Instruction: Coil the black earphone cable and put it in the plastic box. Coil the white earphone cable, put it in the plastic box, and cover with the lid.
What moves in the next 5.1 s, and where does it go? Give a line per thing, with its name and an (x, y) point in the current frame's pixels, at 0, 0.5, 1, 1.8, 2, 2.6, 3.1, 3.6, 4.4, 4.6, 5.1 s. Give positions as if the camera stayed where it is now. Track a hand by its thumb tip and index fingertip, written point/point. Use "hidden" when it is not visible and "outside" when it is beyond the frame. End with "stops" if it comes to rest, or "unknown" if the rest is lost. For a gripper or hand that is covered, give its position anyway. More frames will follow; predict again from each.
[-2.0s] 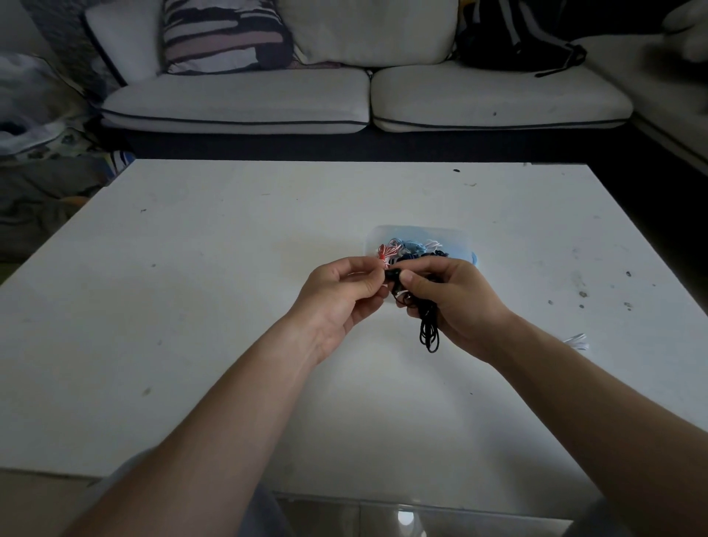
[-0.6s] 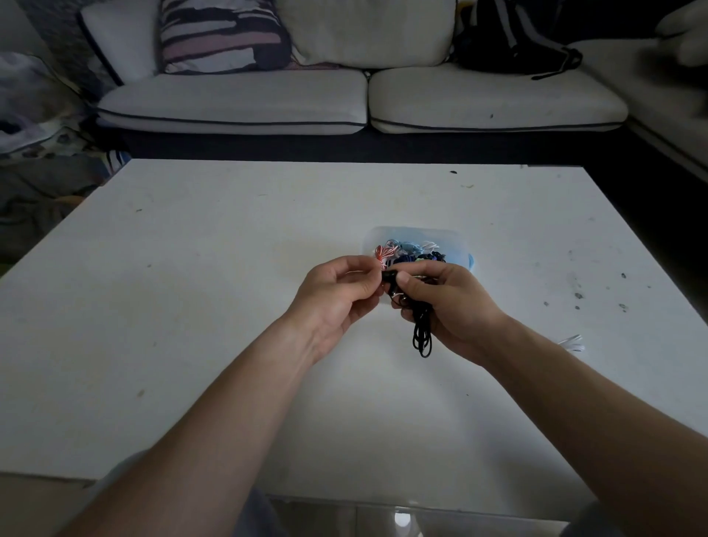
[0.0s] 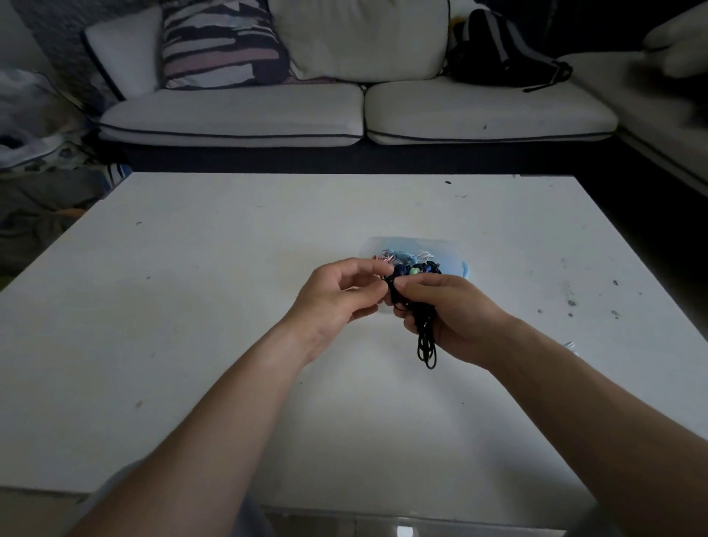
black earphones: (423, 326) (445, 262) (419, 273) (434, 272) stops
white earphones: (570, 348) (570, 348) (570, 348) (595, 385) (599, 388) (538, 403) (441, 410) (412, 350) (413, 300) stops
small white ear tip: hidden hidden hidden (312, 364) (312, 364) hidden hidden hidden (367, 275) stops
left hand: (385, 286)/(391, 272) (396, 244)/(392, 240) (407, 286)/(398, 276) (497, 349)/(502, 333) (496, 349)/(495, 343) (420, 333)/(411, 316) (314, 364)/(310, 350) (309, 335)/(321, 338) (359, 283)/(367, 268) stops
right hand: (395, 286)/(386, 290) (443, 212)/(428, 226) (415, 214)/(402, 250) (547, 378)/(518, 353) (528, 380)/(518, 365) (416, 314)/(425, 328) (390, 308)/(388, 326) (375, 297)/(370, 305) (385, 273)/(376, 280) (382, 276)/(375, 281) (384, 278)/(378, 286)

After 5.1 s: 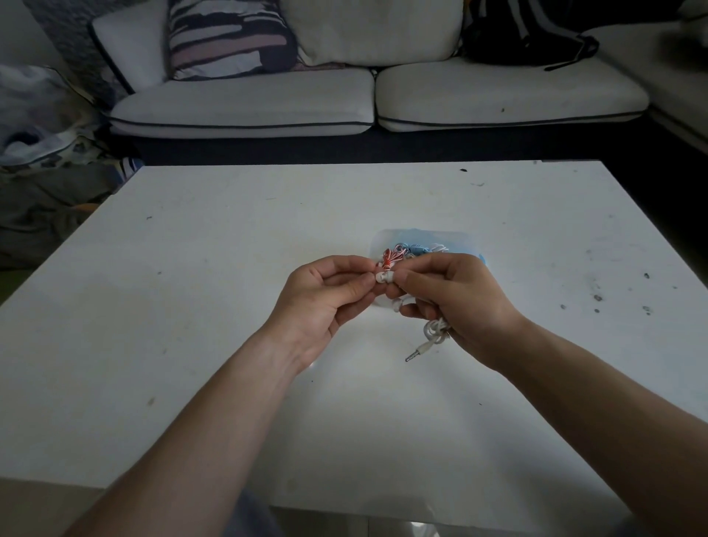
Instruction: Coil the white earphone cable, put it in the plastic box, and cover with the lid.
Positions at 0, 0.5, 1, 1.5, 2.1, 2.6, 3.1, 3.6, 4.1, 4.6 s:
white earphones: (435, 329) (439, 332) (440, 331) (438, 332) (415, 332) (421, 334) (407, 338) (414, 333) stops
small white ear tip: (379, 277) (384, 287) (386, 289) (386, 287) (399, 274) (416, 272) (411, 275) (409, 278) (418, 276) (417, 276)
small white ear tip: (313, 364) (313, 364) (313, 364) (313, 364) hidden hidden hidden (382, 289) (378, 283) (376, 283)
left hand: (373, 281)/(373, 267) (378, 291)/(374, 274) (382, 292)/(376, 277) (382, 292)/(376, 277) (322, 364)/(325, 345) (360, 321)/(366, 314) (389, 307)/(392, 290) (383, 296)/(384, 287) (371, 288)/(373, 274) (370, 288)/(369, 274)
right hand: (397, 276)/(390, 284) (398, 286)/(390, 291) (396, 287)/(390, 293) (396, 287)/(390, 290) (400, 279)/(393, 279) (412, 294)/(409, 271) (403, 291)/(401, 272) (389, 288)/(384, 281) (397, 278)/(391, 284) (395, 278)/(389, 283)

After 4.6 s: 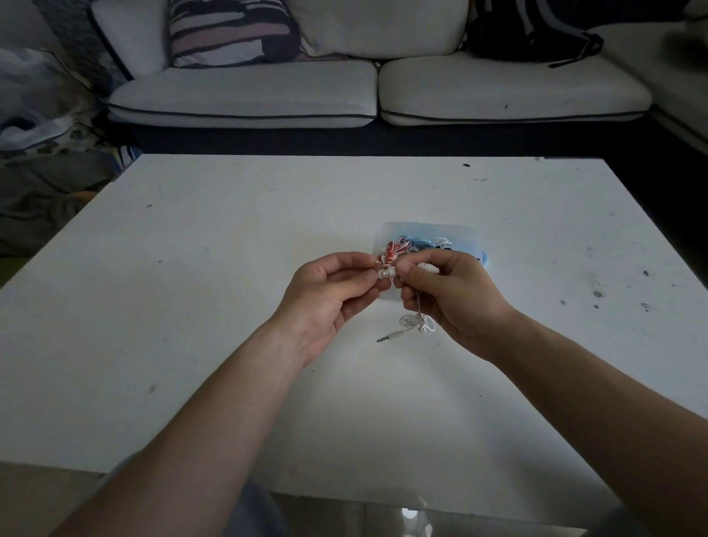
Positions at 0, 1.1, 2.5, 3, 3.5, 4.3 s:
white earphones: (415, 321) (416, 320) (422, 326) (426, 328) (426, 327) (439, 275)
small white ear tip: (423, 267) (422, 268) (432, 269) (441, 266) (436, 266) (485, 231)
small white ear tip: (382, 273) (388, 274) (395, 274) (399, 268) (397, 270) hidden
left hand: (375, 278)/(374, 264) (384, 279)/(383, 266) (388, 268)/(397, 272) (388, 260)/(420, 289) (394, 260)/(420, 288) (447, 288)/(441, 274)
right hand: (400, 269)/(394, 274) (399, 270)/(394, 277) (405, 271)/(395, 277) (413, 264)/(403, 270) (409, 266)/(397, 272) (455, 233)/(442, 238)

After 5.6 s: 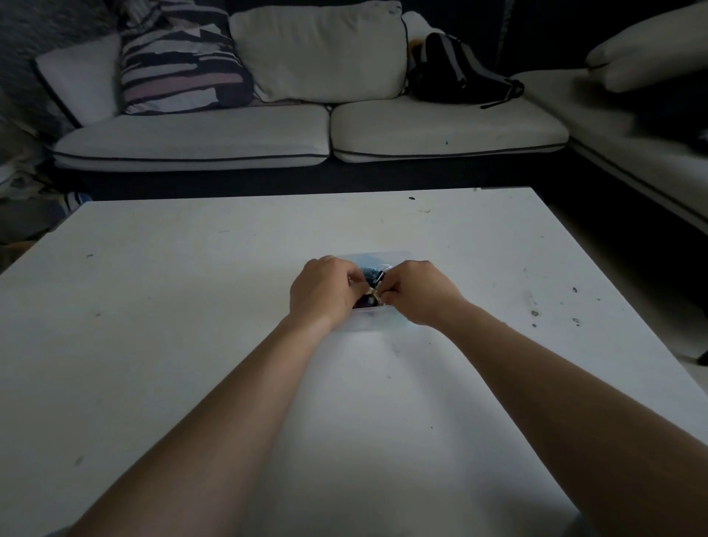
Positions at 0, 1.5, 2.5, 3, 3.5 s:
black earphones: hidden (349, 328) (379, 327) hidden hidden
white earphones: (374, 295) (315, 326) (349, 333) hidden hidden
clear plastic box: (371, 296) (319, 341) (351, 352) stops
blue plastic lid: hidden (383, 290) (363, 292) (357, 317) (357, 317)
left hand: (367, 286)/(361, 284) (277, 331)/(274, 337) (293, 306)/(306, 328) (311, 332)/(319, 324) (310, 331)/(315, 300)
right hand: (390, 296)/(380, 302) (425, 284)/(419, 264) (401, 299)/(393, 296) (387, 342)/(388, 333) (399, 326)/(396, 292)

